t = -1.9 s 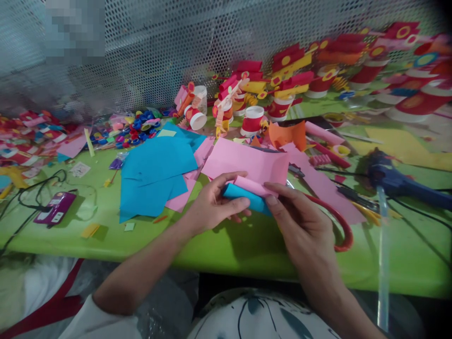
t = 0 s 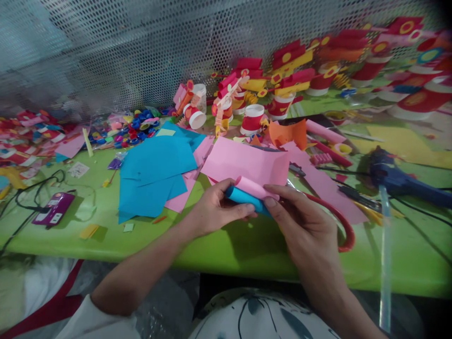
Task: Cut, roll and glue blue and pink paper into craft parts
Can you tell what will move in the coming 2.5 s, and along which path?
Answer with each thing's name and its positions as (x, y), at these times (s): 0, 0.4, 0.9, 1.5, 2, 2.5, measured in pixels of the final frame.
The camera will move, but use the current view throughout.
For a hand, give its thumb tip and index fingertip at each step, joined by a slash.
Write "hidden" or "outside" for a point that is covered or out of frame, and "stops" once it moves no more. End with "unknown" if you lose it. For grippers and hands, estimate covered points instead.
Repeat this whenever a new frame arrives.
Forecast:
blue paper tube: (249, 201) (249, 200) (251, 200) (252, 206) (256, 212) (251, 203)
pink paper tube: (257, 188) (257, 188) (259, 187) (262, 187) (264, 196) (257, 190)
left hand: (262, 208)/(248, 193) (261, 206)/(245, 191) (262, 204)/(246, 197) (261, 218)/(247, 199) (261, 219)/(249, 204) (257, 209)/(246, 196)
right hand: (265, 199)/(264, 188) (265, 199)/(263, 188) (268, 196)/(266, 186) (271, 197)/(272, 186) (276, 207)/(272, 194) (444, 186)/(435, 172)

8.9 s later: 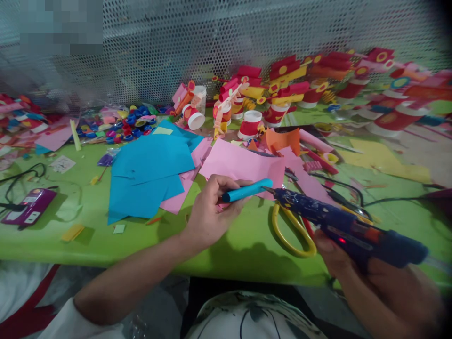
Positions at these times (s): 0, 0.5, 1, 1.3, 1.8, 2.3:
dark blue hot glue gun: hidden (338, 233) (326, 237) (325, 235) (331, 233) (335, 231)

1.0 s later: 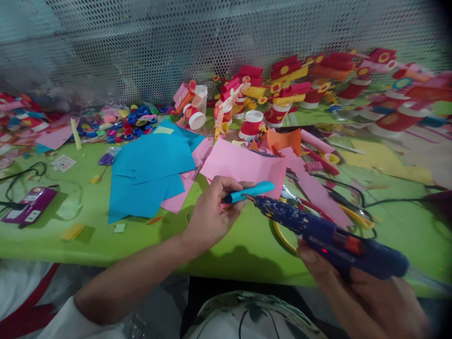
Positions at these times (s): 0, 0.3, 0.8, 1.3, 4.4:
blue paper tube: (249, 192) (247, 191) (248, 192) (249, 192) (234, 178)
dark blue hot glue gun: (328, 238) (326, 236) (332, 234) (336, 232) (382, 188)
left hand: (248, 201)/(239, 191) (248, 200)/(238, 189) (252, 202)/(238, 191) (253, 201)/(238, 190) (239, 188)/(219, 176)
right hand: (304, 250)/(304, 261) (304, 248)/(308, 263) (308, 247)/(328, 282) (316, 244)/(324, 268) (397, 196)/(395, 181)

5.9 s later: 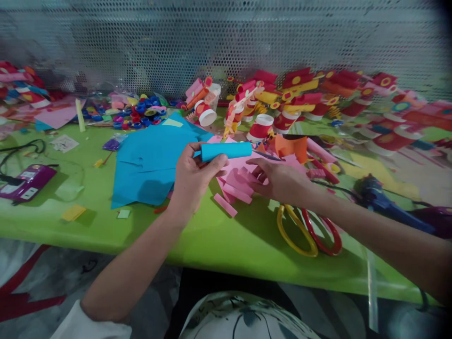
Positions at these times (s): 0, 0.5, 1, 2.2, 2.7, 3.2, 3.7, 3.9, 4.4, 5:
blue paper tube: (226, 151) (261, 194) (266, 198) (262, 194) (268, 193) stops
pink paper tube: (246, 178) (282, 167) (285, 166) (282, 180) (276, 181) (278, 183) (274, 183) stops
left hand: (230, 154)/(212, 147) (263, 195)/(244, 180) (268, 203)/(247, 185) (267, 203)/(250, 187) (270, 198)/(248, 182) (270, 200)/(248, 182) (271, 200)/(249, 182) (271, 200)/(249, 181) (267, 199)/(247, 181) (267, 199)/(247, 181)
right hand: (249, 182)/(245, 163) (285, 174)/(268, 165) (287, 175)/(267, 157) (288, 186)/(278, 174) (283, 187)/(273, 174) (283, 185)/(269, 174) (280, 184)/(265, 175) stops

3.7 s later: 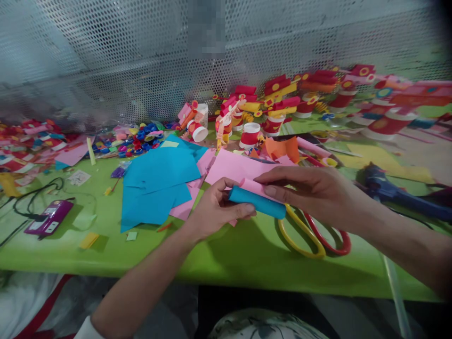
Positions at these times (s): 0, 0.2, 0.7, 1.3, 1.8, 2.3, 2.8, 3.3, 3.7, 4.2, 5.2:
blue paper tube: (257, 202) (257, 201) (258, 203) (257, 202) (257, 202) (258, 203) (256, 202) (253, 201) (252, 199) (252, 199) (248, 195)
pink paper tube: (261, 189) (261, 189) (263, 190) (262, 190) (262, 190) (263, 191) (261, 192) (257, 193) (256, 192) (257, 192) (252, 188)
left hand: (258, 206)/(240, 190) (258, 206)/(240, 190) (256, 205)/(239, 190) (256, 205)/(239, 190) (257, 206)/(239, 190) (255, 206)/(240, 191) (257, 205)/(239, 191) (253, 197)/(239, 186) (253, 197)/(239, 186) (251, 196)/(239, 185) (252, 195)/(234, 180)
right hand: (262, 190)/(252, 182) (263, 190)/(253, 181) (263, 190)/(254, 183) (262, 192)/(253, 185) (262, 191)/(252, 185) (263, 194)/(252, 188) (260, 194)/(251, 189) (256, 193)/(248, 185) (254, 194)/(247, 185) (252, 192)/(247, 184) (259, 191)/(256, 187)

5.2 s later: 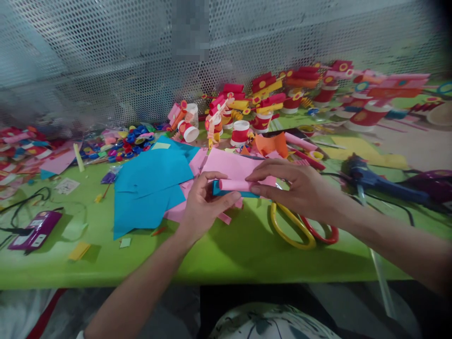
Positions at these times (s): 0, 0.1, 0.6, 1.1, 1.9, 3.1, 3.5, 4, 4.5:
blue paper tube: (239, 192) (239, 192) (237, 190) (241, 190) (250, 179) (250, 187) (249, 190) (253, 196) (257, 199)
pink paper tube: (242, 186) (241, 186) (238, 184) (245, 190) (254, 187) (253, 198) (251, 199) (255, 205) (261, 210)
left hand: (243, 193)/(225, 179) (242, 192)/(224, 179) (236, 190)/(221, 179) (245, 198)/(229, 186) (227, 189)/(223, 186) (234, 197)/(226, 169) (234, 197)/(232, 175) (237, 202)/(237, 185) (242, 211)/(245, 195)
right hand: (249, 188)/(246, 184) (250, 189)/(246, 182) (260, 183)/(253, 178) (259, 188)/(255, 174) (266, 186)/(264, 164) (269, 193)/(265, 172) (272, 198)/(267, 172) (270, 203)/(261, 178) (276, 206)/(268, 194)

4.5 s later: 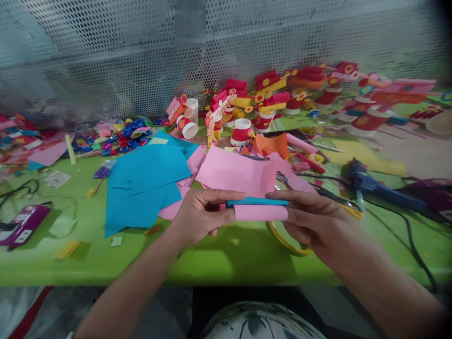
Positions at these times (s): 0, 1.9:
pink paper tube: (261, 213) (261, 187)
left hand: (240, 213)/(244, 196) (233, 202)/(221, 161)
right hand: (276, 209)/(268, 196) (280, 192)/(278, 186)

